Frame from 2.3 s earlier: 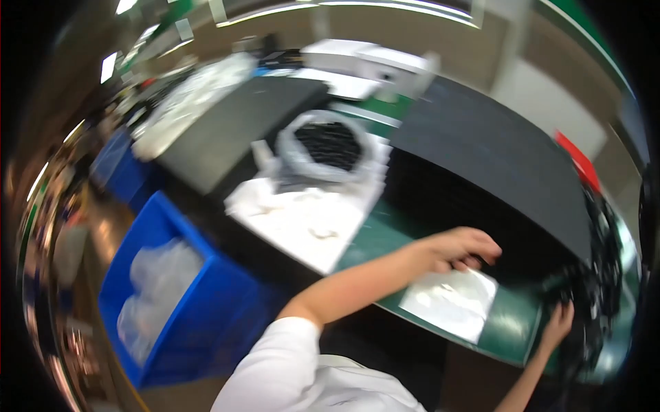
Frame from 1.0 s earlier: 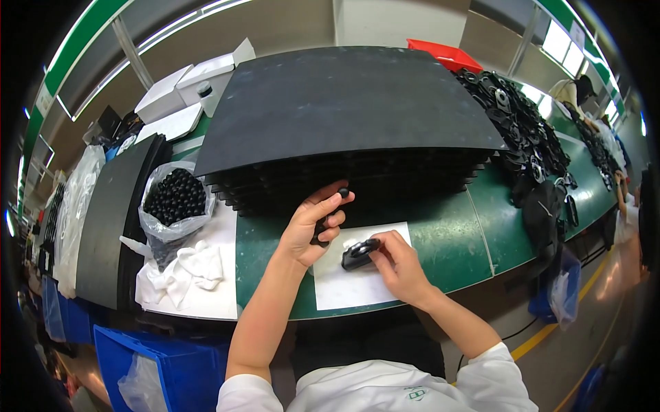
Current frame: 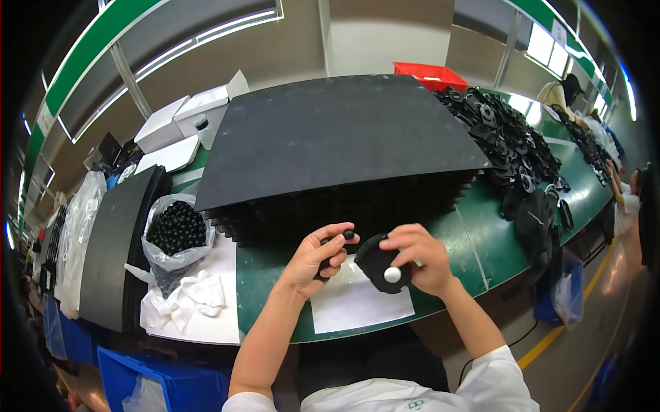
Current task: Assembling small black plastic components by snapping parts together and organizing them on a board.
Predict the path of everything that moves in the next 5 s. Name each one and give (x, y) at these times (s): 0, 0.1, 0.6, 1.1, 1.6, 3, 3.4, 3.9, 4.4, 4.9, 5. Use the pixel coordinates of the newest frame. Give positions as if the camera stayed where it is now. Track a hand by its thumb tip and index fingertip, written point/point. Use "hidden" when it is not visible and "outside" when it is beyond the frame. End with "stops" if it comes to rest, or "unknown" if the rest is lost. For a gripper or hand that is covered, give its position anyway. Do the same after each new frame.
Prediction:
black plastic plate with round hole: (382, 264) (376, 266) (387, 234) (386, 229) (378, 230) (223, 149) stops
handful of small black plastic knobs: (328, 259) (327, 259) (328, 257) (329, 259) (330, 247) (309, 253) (306, 256) (290, 245) (300, 249) (309, 253) (313, 257)
left hand: (342, 237)/(350, 226) (340, 235)/(349, 227) (346, 239)/(351, 229) (349, 243)/(352, 235) (363, 254)/(350, 250) (305, 221)/(317, 230) (303, 232)/(312, 237) (281, 209)/(292, 231) unknown
right hand: (398, 262)/(399, 263) (394, 269)/(394, 270) (387, 238)/(390, 228) (386, 236)/(382, 224) (382, 241)/(382, 228) (487, 157)/(486, 150) (482, 212)/(499, 191) (499, 153)/(471, 136) (498, 151)/(464, 137) (482, 160)/(495, 127) (486, 172)/(490, 134)

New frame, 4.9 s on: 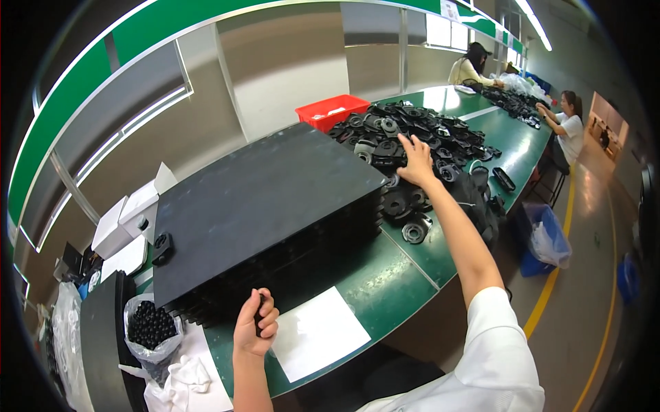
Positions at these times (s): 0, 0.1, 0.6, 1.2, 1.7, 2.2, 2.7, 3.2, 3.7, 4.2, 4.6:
black plastic plate with round hole: hidden hidden hidden hidden hidden hidden (376, 280) (377, 286) (301, 324) (304, 325) (300, 339)
left hand: (252, 290)/(265, 295) (260, 292)/(270, 298) (250, 291)/(264, 295) (248, 292)/(262, 294) (254, 293)/(268, 292) (266, 297)/(274, 286) (268, 292)/(278, 285) (275, 298)/(271, 293) (265, 290)/(269, 290) (266, 291)/(268, 289) (268, 292)/(270, 285)
right hand: (398, 171)/(399, 136) (407, 179)/(399, 143) (418, 206)/(398, 183) (436, 190)/(438, 158) (424, 168)/(413, 142) (399, 180)/(404, 156) (393, 277)/(381, 252) (393, 282)/(383, 272) (318, 321)/(311, 318) (319, 321)/(315, 316) (315, 332)/(308, 326)

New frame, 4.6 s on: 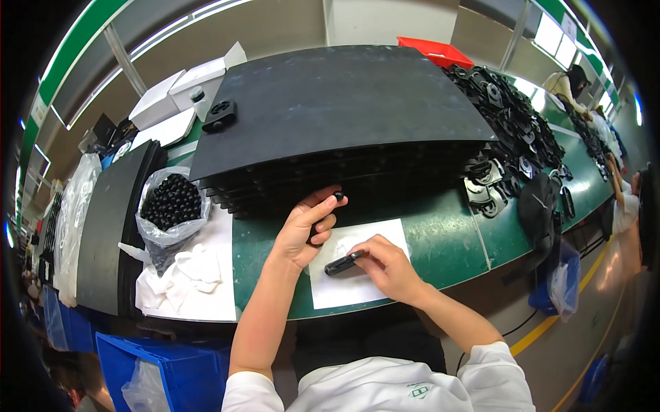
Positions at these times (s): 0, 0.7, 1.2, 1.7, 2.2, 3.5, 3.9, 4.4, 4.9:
black plastic plate with round hole: (345, 263) (399, 227) (386, 237) (386, 207) (368, 198) (255, 106) stops
handful of small black plastic knobs: (317, 228) (328, 233) (327, 230) (331, 229) (327, 222) (321, 227) stops
left hand: (332, 198)/(335, 192) (350, 219)/(354, 205) (350, 215)/(354, 200) (354, 226)/(349, 220) (356, 226)/(344, 222) (328, 204)/(338, 199) (322, 191)/(333, 203) (324, 195)/(338, 202) (328, 197)/(338, 193)
right hand: (362, 261)/(357, 251) (395, 229)/(400, 218) (395, 233)/(396, 230) (386, 212)/(385, 203) (381, 209)/(373, 203) (265, 88)/(272, 95) (419, 53)/(416, 48) (477, 160)/(484, 155) (476, 168)/(492, 146)

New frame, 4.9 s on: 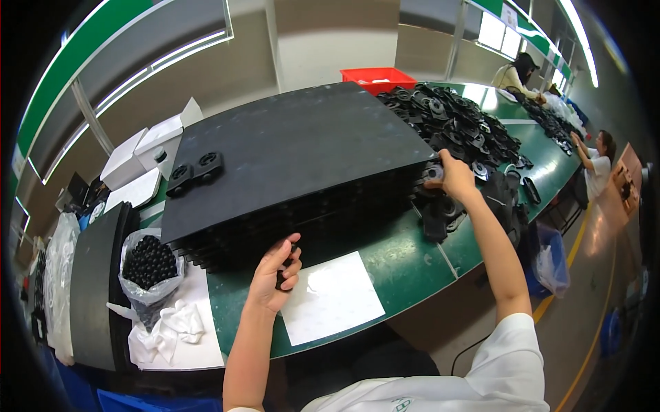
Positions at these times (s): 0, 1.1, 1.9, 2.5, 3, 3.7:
black plastic plate with round hole: (433, 174) (315, 287) (312, 300) (347, 261) (339, 277) (340, 242)
left hand: (287, 242)/(296, 237) (285, 240)/(292, 238) (288, 243)/(292, 236) (303, 258)/(304, 244) (310, 261)/(313, 246) (313, 261)/(314, 250)
right hand: (428, 185)/(441, 160) (333, 286)/(326, 281) (330, 295)/(324, 287) (351, 268)/(348, 256) (359, 277)/(359, 279) (348, 248)/(342, 240)

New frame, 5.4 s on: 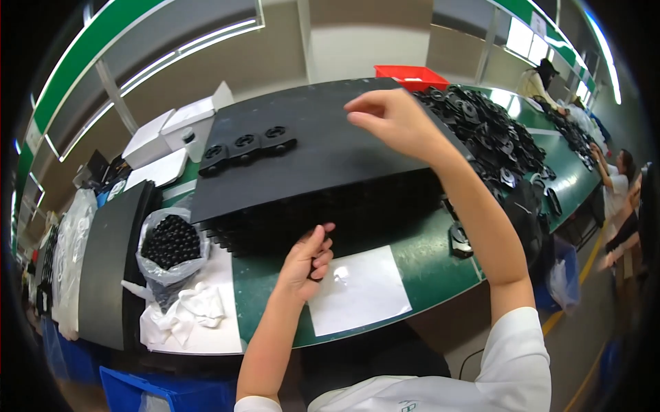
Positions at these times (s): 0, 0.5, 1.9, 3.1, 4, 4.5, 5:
black plastic plate with round hole: hidden hidden (351, 280) (377, 270) (383, 240) (351, 213) (314, 127)
handful of small black plastic knobs: (313, 266) (321, 263) (313, 263) (328, 263) hidden hidden (315, 254)
left hand: (321, 226)/(333, 229) (334, 241)/(335, 231) (321, 228)/(326, 231) (345, 250)/(350, 237) (354, 255)/(349, 253) (336, 236)/(334, 251) (315, 240)/(319, 238)
right hand: (356, 119)/(355, 113) (495, 237)/(480, 220) (364, 279)/(362, 271) (393, 270)/(392, 271) (383, 245)/(382, 237) (369, 212)/(368, 203) (323, 115)/(325, 117)

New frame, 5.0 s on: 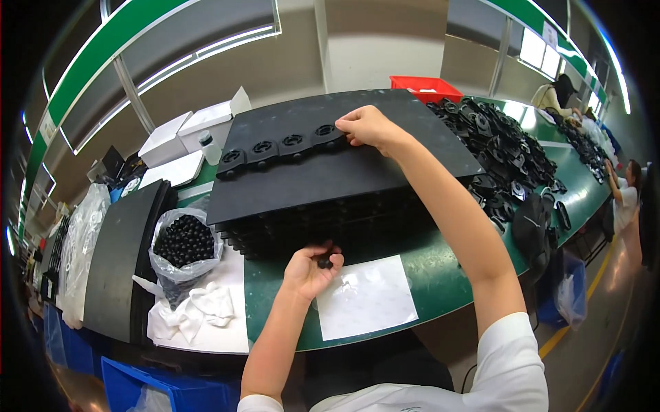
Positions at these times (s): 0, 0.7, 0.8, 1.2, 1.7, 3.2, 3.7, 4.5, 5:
black plastic plate with round hole: (470, 250) (470, 250) (469, 251) (441, 259) (357, 283) (399, 261) (387, 276) (394, 247) (372, 256)
handful of small black plastic knobs: (325, 260) (329, 259) (329, 259) (330, 255) (329, 257) (338, 260) (339, 268) stops
left hand: (326, 246)/(329, 244) (330, 234)/(340, 243) (328, 232)/(340, 243) (331, 236)/(338, 230) (333, 236)/(337, 232) (355, 258)/(355, 247) (356, 254)/(363, 246) (365, 266)/(364, 261) (364, 277)/(346, 274)
right hand: (337, 124)/(338, 126) (469, 241)/(489, 245) (461, 253)/(484, 253) (457, 259)/(458, 260) (372, 287)/(367, 280) (396, 266)/(398, 257) (403, 283)/(403, 286) (393, 253)/(391, 247) (373, 262)/(375, 255)

